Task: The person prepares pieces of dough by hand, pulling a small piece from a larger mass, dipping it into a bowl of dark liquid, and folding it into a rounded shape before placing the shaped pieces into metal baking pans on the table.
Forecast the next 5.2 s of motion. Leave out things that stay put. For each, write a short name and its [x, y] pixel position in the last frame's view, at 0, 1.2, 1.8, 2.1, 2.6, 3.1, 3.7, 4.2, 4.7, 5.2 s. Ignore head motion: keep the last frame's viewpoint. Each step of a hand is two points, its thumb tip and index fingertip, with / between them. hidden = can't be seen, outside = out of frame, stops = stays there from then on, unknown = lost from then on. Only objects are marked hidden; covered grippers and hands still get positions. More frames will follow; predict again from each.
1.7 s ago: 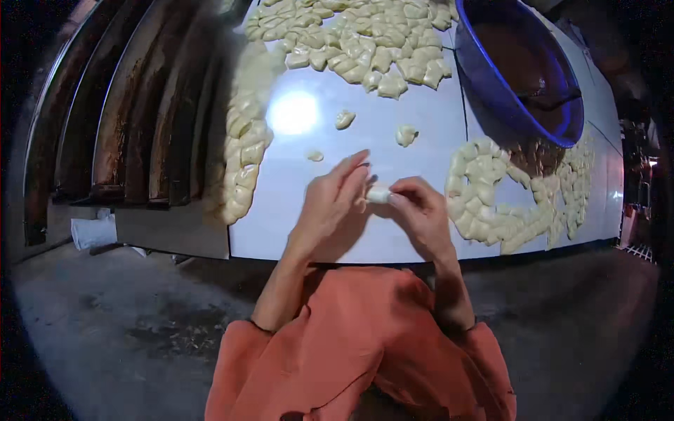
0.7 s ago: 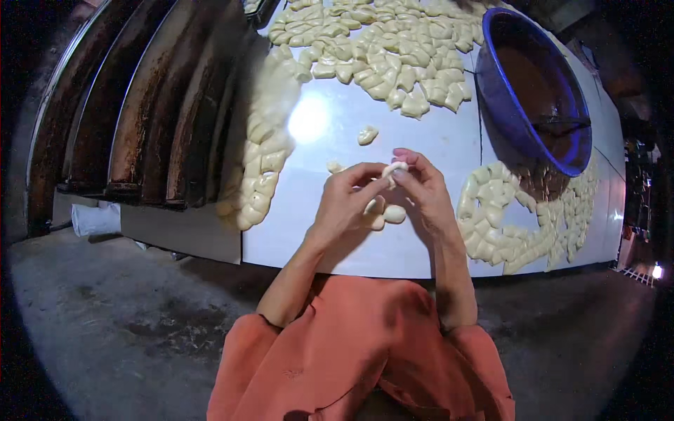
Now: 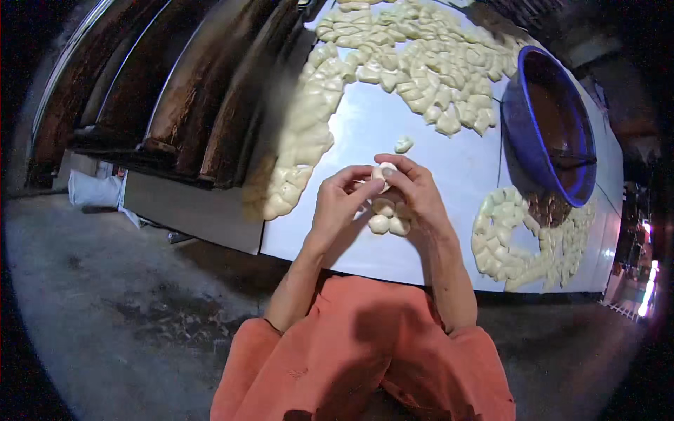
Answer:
rounded dough bun: [399, 225] [399, 225] [399, 225] [399, 225] [399, 225] [399, 225] [399, 225] [421, 222] [414, 226] hidden
pale dough piece: [383, 175] [531, 182] [553, 156] [525, 173] [461, 160] [461, 173] [434, 194] [421, 207] [414, 213] hidden
left hand: [378, 183]/[375, 172] [509, 210]/[499, 168] [499, 191]/[494, 184] [511, 159]/[519, 171] [458, 162]/[456, 159] [457, 171]/[459, 165] [435, 180]/[436, 178] [401, 230]/[411, 202] [400, 230]/[409, 201] [395, 242]/[406, 188]
right hand: [388, 167]/[379, 159] [547, 173]/[543, 166] [552, 138]/[548, 140] [540, 155]/[534, 151] [458, 175]/[463, 163] [454, 182]/[464, 172] [440, 199]/[448, 182] [421, 224]/[429, 194] [414, 234]/[421, 207] [498, 226]/[510, 214]

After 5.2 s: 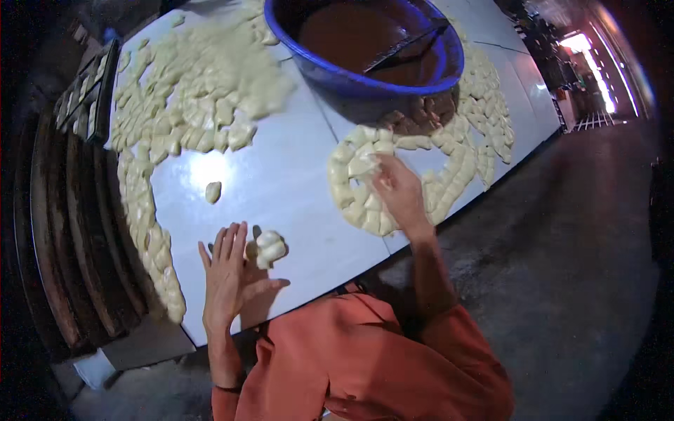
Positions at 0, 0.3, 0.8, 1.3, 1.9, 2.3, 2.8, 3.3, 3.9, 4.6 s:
pale dough piece: hidden [410, 143] [459, 190] [401, 170] [207, 220] [223, 204] [238, 193] [282, 177] [366, 59] [363, 78]
left hand: [272, 274]/[243, 224] [351, 198]/[354, 162] [398, 148]/[403, 135] [388, 154]/[389, 142] [204, 225]/[179, 201] [219, 214]/[214, 200] [247, 217]/[225, 186] [279, 189]/[247, 142] [303, 161]/[286, 134] [325, 126]/[335, 118]
right hand: [367, 180]/[373, 156] [408, 148]/[415, 136] [468, 191]/[465, 187] [441, 152]/[413, 154] [212, 201]/[216, 202] [216, 209]/[222, 204] [246, 194]/[240, 178] [279, 187]/[284, 156] [359, 54]/[359, 52] [361, 45]/[358, 52]

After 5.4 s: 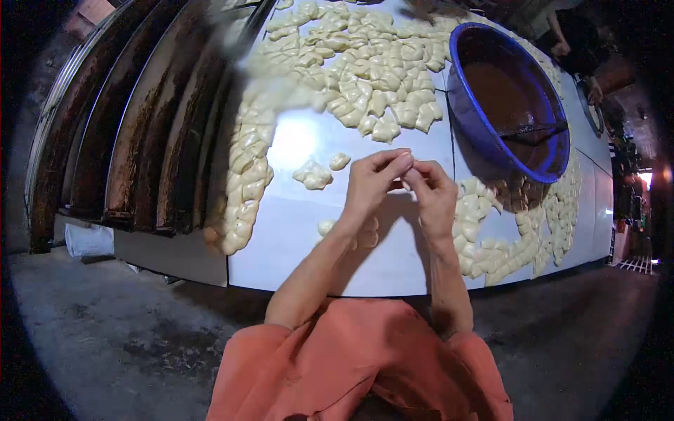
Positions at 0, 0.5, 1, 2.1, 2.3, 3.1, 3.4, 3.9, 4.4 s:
pale dough piece: [405, 174] [407, 177] [391, 201] hidden hidden [387, 233] stops
lumpy dough piece: [313, 175] [313, 175] [313, 175] [325, 176] [332, 177] [412, 177] [397, 208] [452, 204] [443, 193]
left hand: [405, 156]/[405, 155] [398, 168]/[404, 163] [386, 191]/[391, 193] [311, 182]/[316, 146] [319, 184]/[324, 156] [345, 199]/[333, 155] [392, 207]/[389, 195] [473, 220]/[449, 154] [445, 180]/[442, 163]
right hand: [405, 172]/[406, 163] [404, 179]/[414, 165] [392, 209]/[396, 188] [337, 175]/[332, 168] [340, 169]/[338, 171] [418, 184]/[413, 166] [401, 201]/[400, 196] [471, 193]/[465, 186] [490, 128]/[491, 128]

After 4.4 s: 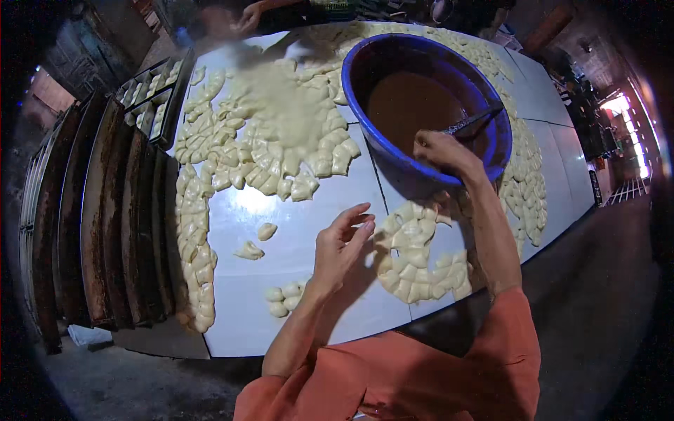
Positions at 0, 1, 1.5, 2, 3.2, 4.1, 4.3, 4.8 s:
pale dough piece: [329, 287] [329, 287] [329, 287] [329, 287] [330, 287] hidden hidden [297, 286]
lumpy dough piece: [360, 243] [345, 224] [323, 236] [319, 245] [326, 277] hidden hidden [290, 274]
left hand: [370, 223]/[366, 204] [330, 218]/[338, 211] [315, 225]/[318, 214] [310, 243]/[316, 230] [319, 294]/[313, 275] [299, 306]/[285, 277] [286, 302]/[276, 284] [251, 281]/[235, 253]
right hand: [416, 143]/[419, 141] [356, 217]/[353, 206] [326, 231]/[321, 222] [317, 247]/[322, 235] [336, 291]/[333, 270] [311, 300]/[303, 274] [296, 297]/[292, 277] [267, 245]/[260, 227]

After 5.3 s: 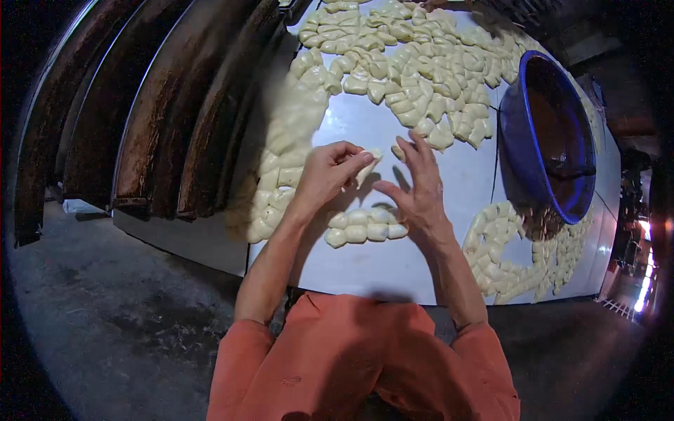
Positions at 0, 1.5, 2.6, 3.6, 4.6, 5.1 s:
small oval dough piece: [399, 152] [459, 192] [512, 210] [554, 180] [441, 193] [425, 200]
tapered dough scrap: [368, 163] [379, 151] [377, 146] stops
left hand: [370, 156]/[369, 160] [374, 154]/[383, 124] [524, 224]/[511, 167] [513, 208]/[510, 201] [444, 166]/[440, 160] [426, 191]/[432, 182]
right hand: [380, 179]/[398, 137] [454, 182]/[446, 175] [531, 205]/[531, 195] [563, 163]/[557, 163] [443, 193]/[442, 177] [430, 194]/[450, 180]

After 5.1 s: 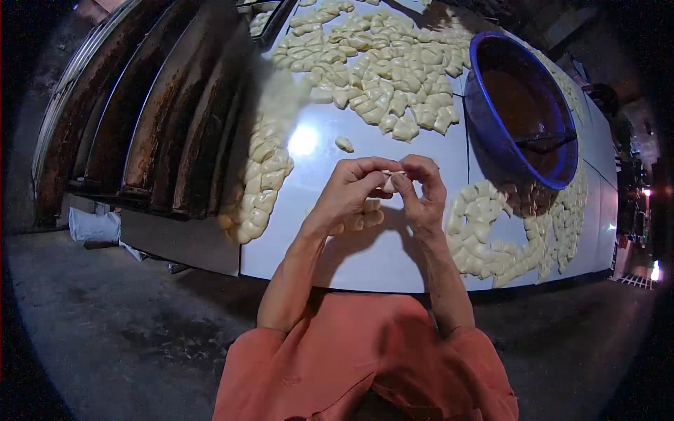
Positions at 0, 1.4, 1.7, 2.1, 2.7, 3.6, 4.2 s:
small oval dough piece: [389, 182] hidden [333, 178] stops
pale dough piece: hidden [508, 216] [502, 210] [514, 238] [514, 209] [511, 146] [461, 153]
left hand: [388, 174]/[395, 167] [354, 179]/[353, 145] [479, 213]/[482, 191] [510, 235]/[509, 220] [516, 214]/[504, 171] [475, 188]/[471, 180] [443, 148]/[444, 145]
right hand: [392, 176]/[408, 160] [504, 220]/[514, 215] [503, 213]/[509, 211] [526, 233]/[519, 223] [507, 213]/[514, 205] [506, 130]/[504, 133] [469, 160]/[471, 138]

